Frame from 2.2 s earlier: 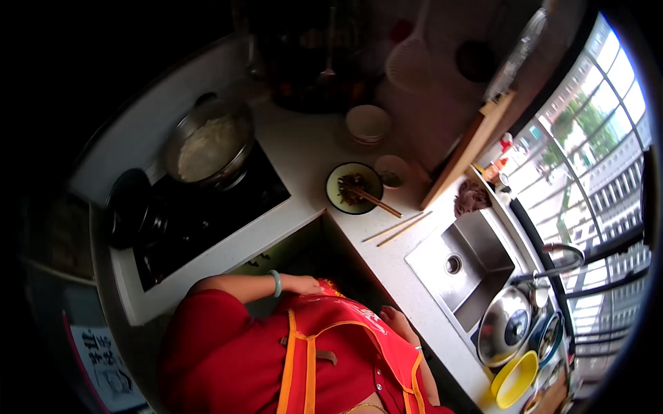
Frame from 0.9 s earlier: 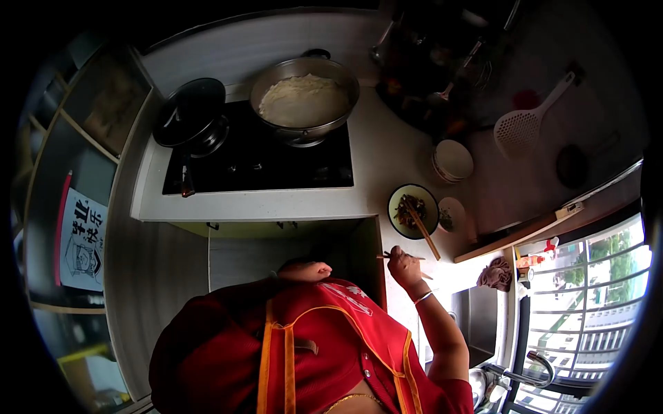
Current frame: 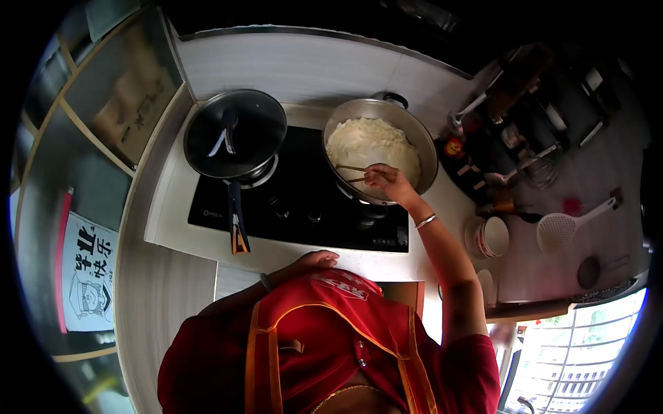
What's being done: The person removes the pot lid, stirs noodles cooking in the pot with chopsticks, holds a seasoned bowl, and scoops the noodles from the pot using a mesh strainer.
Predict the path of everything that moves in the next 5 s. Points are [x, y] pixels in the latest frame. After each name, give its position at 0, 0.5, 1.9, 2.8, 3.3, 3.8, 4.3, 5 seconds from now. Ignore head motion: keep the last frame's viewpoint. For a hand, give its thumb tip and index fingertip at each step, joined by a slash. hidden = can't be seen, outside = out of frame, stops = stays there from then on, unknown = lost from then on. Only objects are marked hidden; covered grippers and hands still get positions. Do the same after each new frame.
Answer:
pair of wooden chopsticks: [365, 174] [384, 128] [371, 132] [413, 177] [417, 192] [455, 303] [449, 333] [450, 324]
left hand: [336, 263]/[338, 258] [328, 246]/[331, 244] [327, 252]/[333, 249] [334, 255]/[338, 254] [337, 262]/[340, 259] [372, 297]/[373, 294] [414, 348]/[413, 343] [500, 312]/[503, 308]
right hand: [373, 171]/[367, 171] [380, 127]/[380, 124] [376, 123]/[373, 126] [419, 164]/[415, 169] [434, 182]/[428, 185] [473, 320]/[467, 318] [440, 349]/[446, 341] [440, 350]/[445, 345]

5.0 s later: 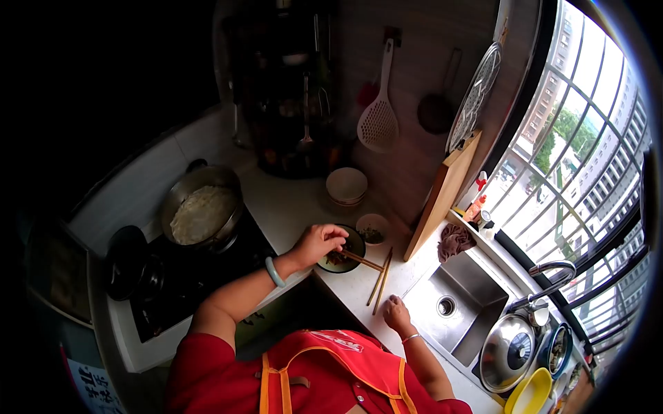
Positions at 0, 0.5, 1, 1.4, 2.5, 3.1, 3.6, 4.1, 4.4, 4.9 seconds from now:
green mesh strainer: hidden hidden [324, 97] [327, 110] [288, 262] [214, 215] [192, 192] [188, 185] [175, 203] [169, 221]
left hand: [343, 241]/[345, 235] [317, 117]/[307, 101] [317, 102]/[317, 101] [321, 96]/[324, 97] [301, 287]/[296, 283] [216, 292]/[214, 281] [199, 276]/[193, 281] [198, 278]/[194, 276] [197, 284]/[198, 280] [200, 297]/[196, 289]
right hand: [386, 310]/[387, 302] [381, 311]/[387, 300] [381, 304]/[387, 298] [379, 311]/[387, 300] [398, 296]/[399, 271] [286, 280]/[291, 282] [233, 228]/[235, 215] [221, 212]/[227, 212] [210, 219]/[214, 223] [205, 236]/[208, 245]

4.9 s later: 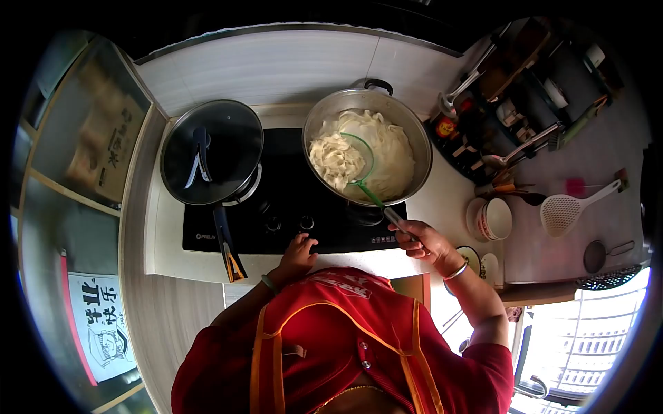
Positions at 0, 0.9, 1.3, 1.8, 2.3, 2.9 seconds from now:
green mesh strainer: [347, 159] [403, 139] [393, 155] [347, 154] [385, 117] [392, 130]
wide white noodles: [358, 155] [365, 155] [351, 155] [353, 153] [369, 126] [374, 133]
left hand: [315, 254]/[315, 241] [316, 262]/[316, 250] [314, 263]/[313, 252] [312, 263]/[312, 253] [312, 265]/[312, 255] [314, 270]/[312, 265]
right hand: [403, 222]/[395, 230] [450, 199]/[456, 204] [447, 212]/[452, 216] [397, 220]/[392, 227] [411, 221]/[405, 222] [421, 222]/[410, 224]

